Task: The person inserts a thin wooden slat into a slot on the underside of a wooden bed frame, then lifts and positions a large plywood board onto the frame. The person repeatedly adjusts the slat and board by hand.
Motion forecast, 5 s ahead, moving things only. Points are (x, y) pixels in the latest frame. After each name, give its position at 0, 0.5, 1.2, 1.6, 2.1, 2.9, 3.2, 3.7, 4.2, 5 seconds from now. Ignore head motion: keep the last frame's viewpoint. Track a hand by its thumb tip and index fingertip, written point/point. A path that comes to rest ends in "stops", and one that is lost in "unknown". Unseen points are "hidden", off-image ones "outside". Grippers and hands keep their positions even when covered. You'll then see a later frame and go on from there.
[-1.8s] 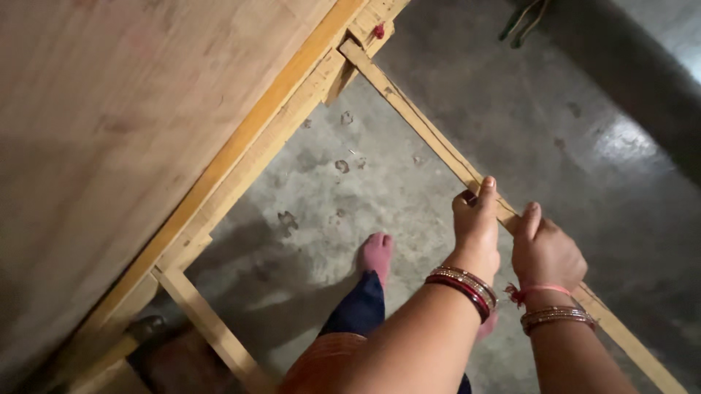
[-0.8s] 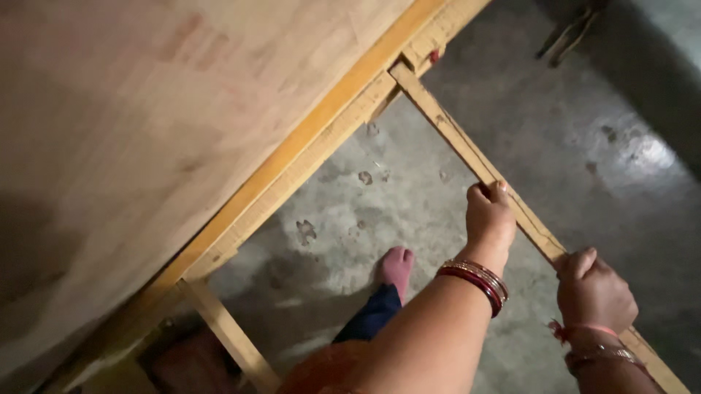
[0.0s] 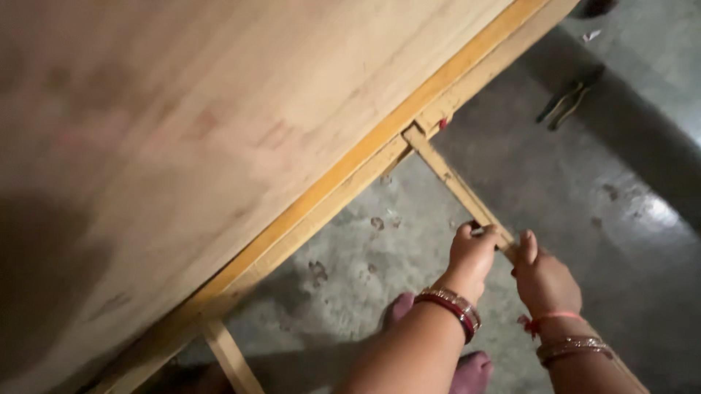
thin wooden slat with a crack: (561, 312) (548, 291) (545, 288) (541, 276) (545, 279) (568, 306) (584, 350) (602, 378) (603, 383) outside
left hand: (499, 228)/(489, 224) (447, 181)/(451, 186) (452, 187)/(450, 192) (474, 190)/(457, 199) (478, 192)/(462, 192) (552, 239)/(553, 226) (566, 299)/(537, 267) (594, 352)/(585, 317) (582, 348)/(595, 336) outside
right hand: (527, 235)/(517, 260) (485, 232)/(498, 235) (477, 230)/(493, 227) (480, 226)/(485, 223) (485, 237)/(497, 220) (509, 260)/(507, 240) (600, 316)/(595, 343) (608, 336)/(595, 366) (606, 335)/(593, 359) outside

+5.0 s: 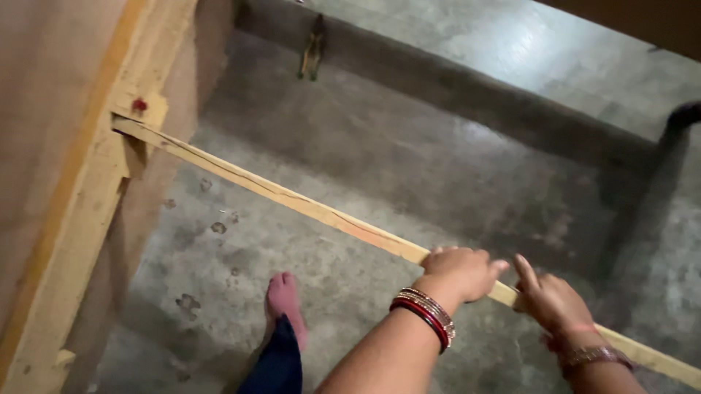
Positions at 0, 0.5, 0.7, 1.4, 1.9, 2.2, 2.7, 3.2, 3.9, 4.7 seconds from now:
thin wooden slat with a crack: (433, 260) (445, 266) (445, 265) (446, 276) (450, 270) (461, 266) (462, 260) (454, 253) (459, 258) (446, 255)
left hand: (503, 263)/(483, 270) (527, 285)/(511, 291) (530, 279)/(506, 294) (530, 277)/(502, 298) (587, 322)/(573, 322) (604, 311)/(574, 325) (616, 307)/(577, 320) (626, 321)/(600, 327) (628, 328)/(604, 333) (626, 327)/(609, 331)
right hand: (519, 260)/(517, 297) (540, 271)/(534, 302) (543, 271)/(537, 305) (614, 305)/(604, 328) (618, 299)/(605, 327) (618, 300)/(607, 327) (658, 313)/(641, 344) (651, 307)/(646, 343) (641, 310)/(638, 343) outside

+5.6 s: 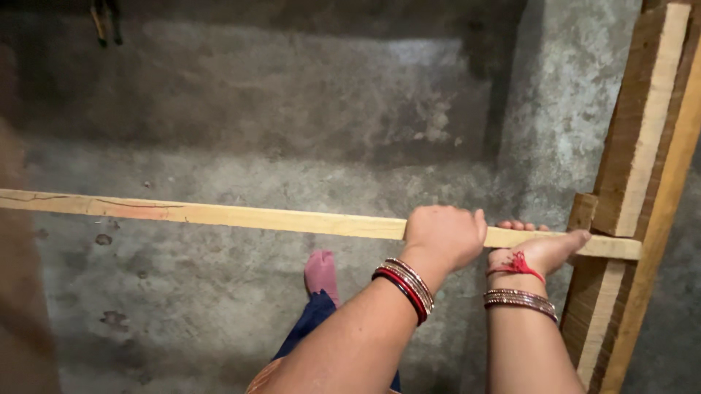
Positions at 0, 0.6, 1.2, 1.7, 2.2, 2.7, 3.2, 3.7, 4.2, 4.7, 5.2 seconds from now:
left hand: (479, 217)/(458, 238) (475, 217)/(454, 241) (468, 220)/(447, 243) (462, 221)/(449, 234) (475, 217)/(443, 233) (469, 216)/(445, 235) (465, 213)/(443, 231) (472, 212)/(447, 229) (470, 209)/(451, 222) (471, 211)/(455, 226) (478, 196)/(463, 220)
right hand: (590, 236)/(543, 234) (585, 235)/(534, 237) (537, 227)/(525, 237) (533, 227)/(527, 235) (529, 225)/(517, 233) (531, 222)/(521, 232) (531, 224)/(517, 230) (536, 221)/(522, 228) (542, 212)/(526, 222) (540, 217)/(522, 222) (498, 185)/(495, 190)

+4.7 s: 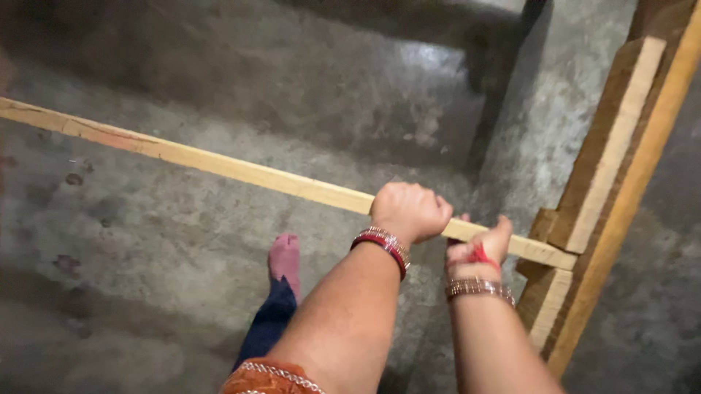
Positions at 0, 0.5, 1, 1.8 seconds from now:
left hand: (440, 201)/(423, 216) (450, 189)/(431, 212) (361, 163)/(333, 185) (328, 158)/(320, 158)
right hand: (499, 225)/(483, 226) (469, 183)/(465, 189) (468, 184)/(466, 198) (372, 160)/(379, 173)

